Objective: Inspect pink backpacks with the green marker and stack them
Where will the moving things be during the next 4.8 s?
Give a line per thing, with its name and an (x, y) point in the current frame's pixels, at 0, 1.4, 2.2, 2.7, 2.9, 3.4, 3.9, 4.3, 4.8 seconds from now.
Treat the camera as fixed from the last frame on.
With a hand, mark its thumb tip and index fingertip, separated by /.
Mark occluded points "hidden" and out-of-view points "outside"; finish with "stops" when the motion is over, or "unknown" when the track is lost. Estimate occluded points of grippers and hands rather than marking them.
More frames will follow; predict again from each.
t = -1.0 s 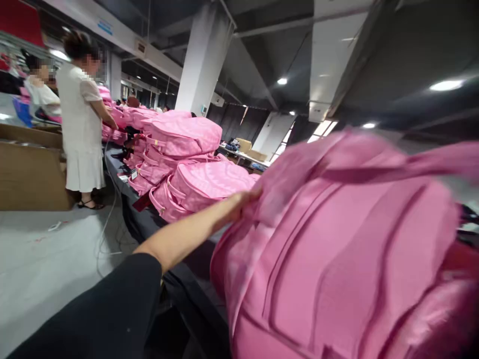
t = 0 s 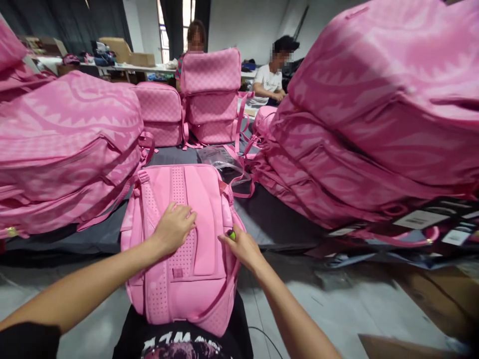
pink patterned backpack: (183, 247) (179, 221) (176, 218) (178, 217) (179, 221) (189, 224) (212, 277) (215, 268) (214, 256)
green marker: (232, 235) (238, 220) (229, 216) (229, 216) (227, 217) (253, 239) (219, 248) (219, 250) (229, 232)
left hand: (195, 223)/(195, 217) (206, 210)/(203, 213) (206, 208)/(202, 212) (206, 209)/(202, 211) (205, 210)/(202, 210) (219, 218)/(207, 212) (191, 220)/(199, 190) (198, 228)/(207, 188) (200, 222)/(212, 193)
right hand: (226, 234)/(232, 233) (219, 215)/(224, 216) (214, 212)/(217, 213) (214, 214)/(216, 215) (213, 215)/(214, 216) (233, 232)/(232, 216) (209, 242)/(205, 233) (214, 248)/(205, 244) (219, 231)/(219, 218)

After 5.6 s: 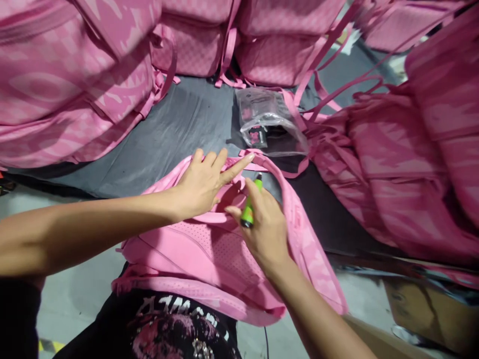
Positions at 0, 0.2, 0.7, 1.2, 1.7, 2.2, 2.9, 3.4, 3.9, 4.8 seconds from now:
pink patterned backpack: (225, 244) (223, 242) (219, 240) (215, 240) (214, 239) (221, 248) (235, 258) (236, 248) (238, 252) (224, 249)
green marker: (251, 201) (268, 230) (238, 217) (235, 218) (231, 217) (234, 223) (221, 221) (219, 223) (207, 223) (193, 213)
left hand: (223, 196)/(250, 154) (223, 194)/(249, 153) (220, 190)/(243, 153) (218, 189)/(244, 154) (216, 186)/(243, 155) (190, 198)/(223, 149) (184, 186)/(224, 155) (179, 183)/(222, 158) (170, 185)/(213, 153) (169, 181)/(210, 151)
right hand: (237, 205)/(242, 184) (254, 222)/(255, 210) (228, 219)/(224, 210) (225, 217)/(224, 212) (222, 216)/(220, 211) (221, 218)/(218, 213) (214, 220)/(211, 212) (207, 221)/(205, 213) (201, 219)/(197, 209) (187, 209)/(186, 202)

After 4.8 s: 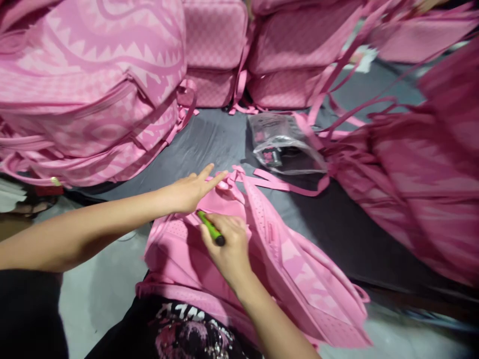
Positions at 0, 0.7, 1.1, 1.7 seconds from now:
pink patterned backpack: (239, 264) (232, 233) (229, 257) (225, 267)
green marker: (210, 227) (296, 157) (269, 182) (218, 227)
left hand: (189, 198)/(225, 173) (187, 198)/(224, 175) (201, 209)/(224, 174) (185, 228)/(180, 190)
right hand: (205, 223)/(204, 217) (285, 152)/(287, 159) unknown

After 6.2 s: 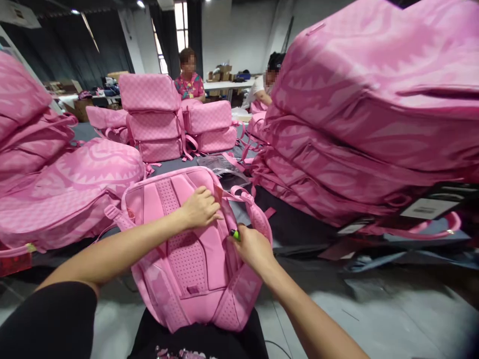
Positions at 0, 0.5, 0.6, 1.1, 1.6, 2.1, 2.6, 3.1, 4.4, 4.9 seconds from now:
pink patterned backpack: (191, 249) (192, 241) (193, 241) (194, 231) (184, 225) (182, 223) (183, 222) (184, 221) (199, 264) (199, 253)
green marker: (235, 234) (233, 237) (233, 238) (247, 228) (250, 226) (238, 224) (237, 224) (239, 227) (205, 255) (218, 230)
left hand: (223, 218)/(213, 210) (208, 185)/(200, 183) (214, 195)/(207, 190) (214, 213)/(207, 204) (220, 226)/(212, 220) (221, 224)/(214, 219) (221, 224)/(216, 220) (221, 226)/(217, 219) (189, 214)/(194, 187) (194, 219)/(199, 189)
right hand: (230, 236)/(236, 235) (230, 236)/(236, 236) (231, 236)/(236, 236) (233, 224)/(235, 228) (232, 221)/(236, 222) (225, 219)/(227, 222) (225, 221)/(227, 223) (225, 222)/(227, 223) (201, 246)/(192, 242) (209, 227)/(206, 220)

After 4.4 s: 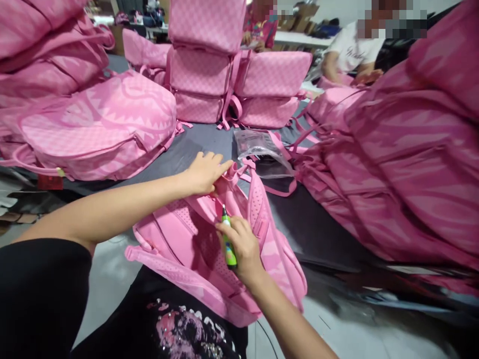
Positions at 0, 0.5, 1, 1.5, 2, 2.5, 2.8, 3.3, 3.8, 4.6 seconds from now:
pink patterned backpack: (217, 244) (218, 233) (217, 227) (212, 224) (211, 222) (212, 222) (211, 222) (216, 228) (225, 240) (221, 230)
green marker: (228, 239) (249, 218) (238, 193) (238, 199) (235, 202) (233, 203) (231, 203) (232, 206) (233, 208) (217, 197)
left hand: (216, 189)/(233, 160) (220, 195)/(236, 164) (221, 185)/(233, 162) (220, 180)/(231, 164) (222, 180)/(231, 165) (220, 180)/(231, 166) (221, 181)/(230, 166) (205, 190)/(229, 162) (202, 181)/(228, 161) (196, 178)/(222, 158)
right hand: (225, 228)/(217, 221) (238, 211)/(238, 202) (235, 196)/(240, 180) (229, 201)/(227, 197) (227, 201)/(222, 196) (225, 201)/(224, 198) (224, 200)/(223, 198) (224, 201)/(224, 199) (226, 203)/(225, 200) (209, 193)/(209, 189)

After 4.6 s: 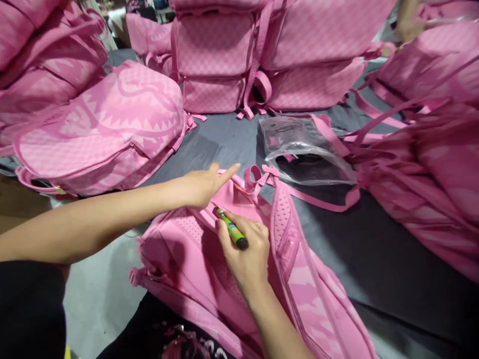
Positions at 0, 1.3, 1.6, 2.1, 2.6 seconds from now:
pink patterned backpack: (236, 274) (224, 274) (231, 253) (227, 255) (219, 315)
green marker: (231, 227) (248, 227) (308, 173) (321, 193) (306, 281)
small black card: hidden hidden hidden (334, 172) (246, 241)
left hand: (204, 194)/(238, 166) (206, 192)/(233, 167) (204, 190)/(234, 168) (216, 192)/(237, 165) (240, 229)/(240, 238)
right hand: (218, 221)/(218, 214) (245, 215)/(236, 212) (314, 166)/(306, 166) (326, 191)/(310, 184) (280, 260)/(263, 238)

